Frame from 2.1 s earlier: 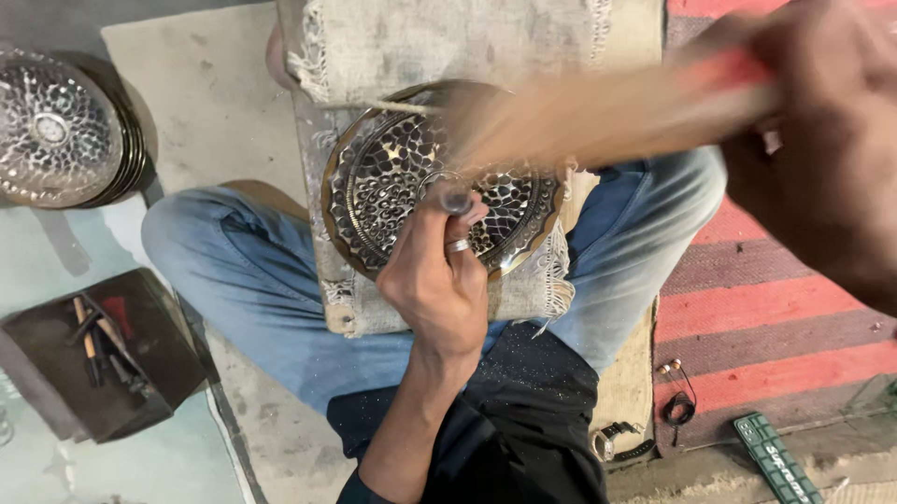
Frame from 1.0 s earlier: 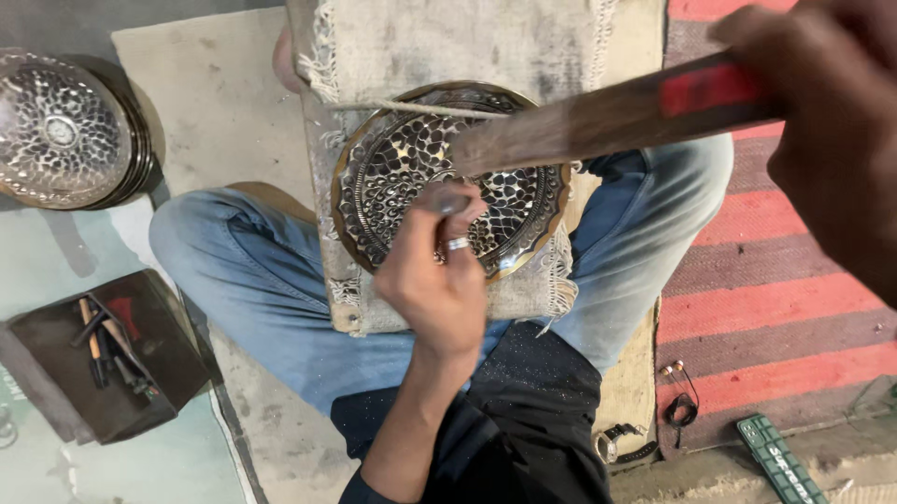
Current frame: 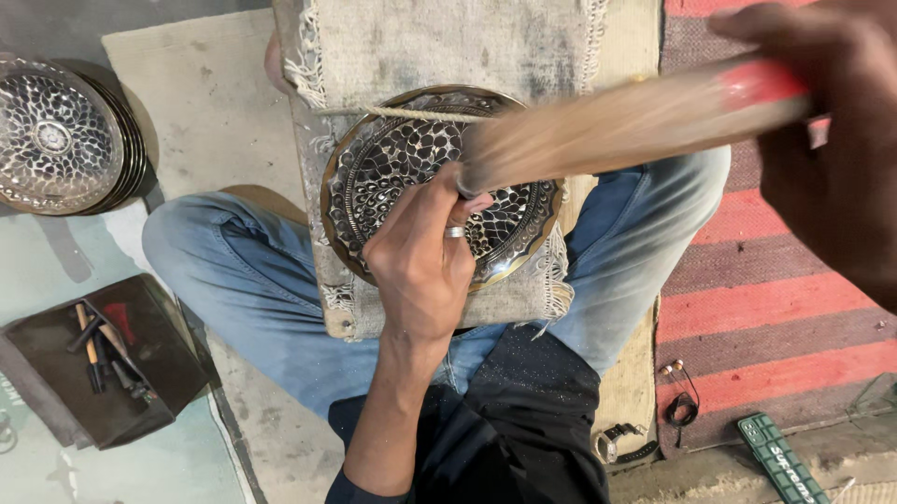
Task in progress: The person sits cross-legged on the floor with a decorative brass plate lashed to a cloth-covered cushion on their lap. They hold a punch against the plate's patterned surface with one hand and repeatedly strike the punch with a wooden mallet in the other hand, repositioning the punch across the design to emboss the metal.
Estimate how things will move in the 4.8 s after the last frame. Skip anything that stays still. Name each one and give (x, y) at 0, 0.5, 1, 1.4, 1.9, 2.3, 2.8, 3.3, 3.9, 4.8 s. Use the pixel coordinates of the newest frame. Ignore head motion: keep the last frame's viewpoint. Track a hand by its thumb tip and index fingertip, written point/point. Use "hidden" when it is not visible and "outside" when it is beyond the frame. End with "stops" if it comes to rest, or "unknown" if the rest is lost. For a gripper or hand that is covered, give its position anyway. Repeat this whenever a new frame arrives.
wooden mallet with red tape: (634, 123) (604, 130) (733, 54) (659, 109) (778, 42) (604, 125) (757, 63) (617, 129) (583, 149) (728, 78)
metal punch: (468, 188) (471, 191) (473, 185) (475, 183) (469, 173) (469, 181) (455, 193) (462, 202) (466, 207) (465, 197)
left hand: (450, 214)/(464, 160) (452, 206)/(467, 160) (448, 210)/(465, 162) (447, 213)/(465, 165) (448, 200)/(460, 151) (448, 200)/(464, 158) (457, 206)/(466, 183) (455, 238)/(462, 183) (453, 236)/(462, 187) (451, 222)/(458, 177)
right hand: (768, 93)/(753, 46) (713, 97)/(717, 51) (717, 100)/(699, 59) (695, 109)/(716, 62) (753, 110)/(782, 109) (740, 120)/(729, 104) (763, 125)/(782, 102) (757, 95)/(752, 66) (724, 118)/(706, 87) (724, 137)/(694, 92)

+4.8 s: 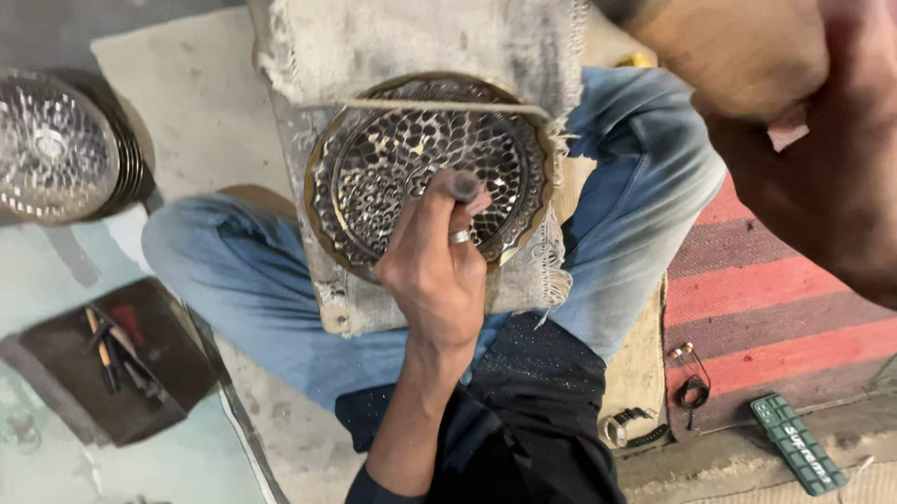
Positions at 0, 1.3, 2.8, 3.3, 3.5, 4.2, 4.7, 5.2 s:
wooden mallet with red tape: (729, 49) (780, 49) (579, 124) (570, 138) (572, 135) (588, 123) (572, 144) (648, 45)
metal punch: (462, 188) (460, 183) (450, 214) (450, 216) (449, 215) (451, 208) (455, 211) (437, 203)
left hand: (449, 214)/(453, 168) (448, 216)/(455, 169) (462, 233)/(464, 188) (458, 237)/(457, 189) (459, 231)/(461, 193) (456, 237)/(458, 188) (455, 236)/(462, 191) (447, 222)/(453, 192)
right hand: (727, 111)/(693, 65) (730, 94)/(701, 69) (724, 64)/(684, 29) (708, 96)/(687, 69) (696, 98)/(685, 71) (713, 90)/(675, 55) (712, 86)/(678, 59) (719, 98)/(703, 55)

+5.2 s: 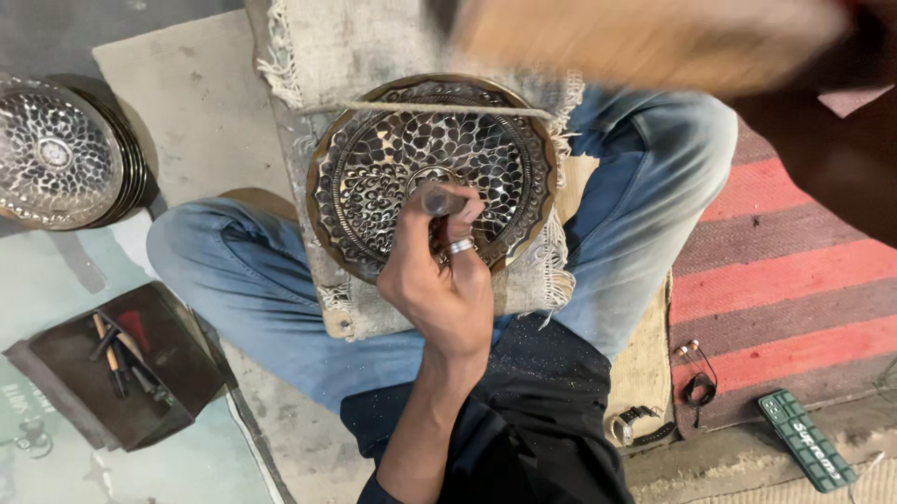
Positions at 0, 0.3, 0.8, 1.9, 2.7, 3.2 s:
wooden mallet with red tape: (652, 39) (656, 36) (631, 65) (648, 99) (621, 109) (571, 123)
metal punch: (440, 202) (439, 199) (452, 204) (454, 212) stops
left hand: (450, 221)/(456, 191) (450, 234)/(455, 189) (456, 227)/(463, 200) (459, 236)/(465, 201) stops
right hand: (725, 92)/(709, 49) (733, 92)/(720, 47) (719, 96)/(703, 52) (757, 70)/(753, 17) (754, 55)/(719, 32) (699, 89)/(693, 34)

